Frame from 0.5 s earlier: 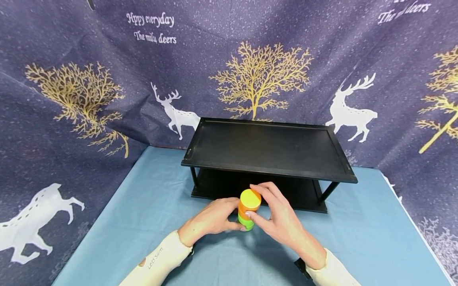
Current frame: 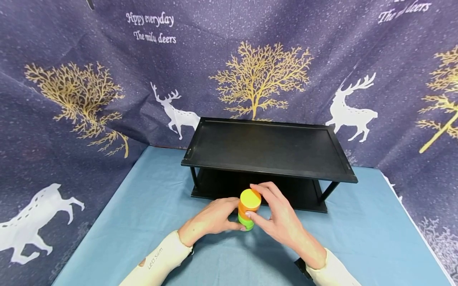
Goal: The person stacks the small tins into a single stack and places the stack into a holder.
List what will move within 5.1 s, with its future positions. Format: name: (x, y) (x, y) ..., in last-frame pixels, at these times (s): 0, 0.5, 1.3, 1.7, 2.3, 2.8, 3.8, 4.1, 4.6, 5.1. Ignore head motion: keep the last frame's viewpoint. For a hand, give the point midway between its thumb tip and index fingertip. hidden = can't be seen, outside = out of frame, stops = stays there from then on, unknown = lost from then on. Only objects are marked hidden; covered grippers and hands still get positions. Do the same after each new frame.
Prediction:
right hand: (247, 202) (248, 203) (252, 206) (252, 211) (252, 218) (251, 221) (249, 221) stops

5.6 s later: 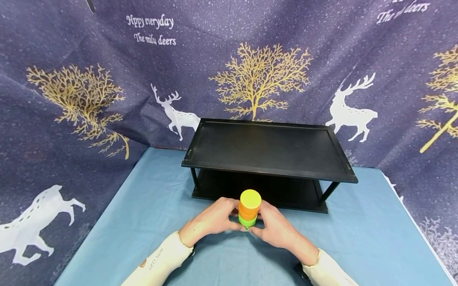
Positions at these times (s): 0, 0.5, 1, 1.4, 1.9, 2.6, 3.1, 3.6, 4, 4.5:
stack of orange and green tins with yellow top: (249, 210) (249, 209) (250, 209) (250, 209) (252, 208) (256, 205) (259, 202) (260, 198) (262, 194) (267, 186)
left hand: (247, 223) (247, 223) (247, 223) (248, 223) (250, 223) (254, 222) (257, 221) (257, 217) (259, 213) (262, 206)
right hand: (246, 220) (246, 221) (246, 221) (247, 221) (249, 221) (253, 220) (256, 218) (257, 214) (259, 211) (262, 205)

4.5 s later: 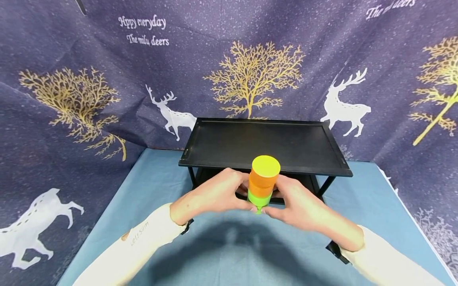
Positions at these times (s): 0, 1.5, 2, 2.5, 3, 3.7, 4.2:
stack of orange and green tins with yellow top: (263, 183) (269, 154) (271, 146) (270, 137) (271, 130) stops
left hand: (258, 203) (262, 176) (263, 167) (264, 158) (265, 151) (262, 147) (262, 147)
right hand: (258, 201) (264, 174) (267, 166) (267, 155) (268, 148) (267, 144) (266, 144)

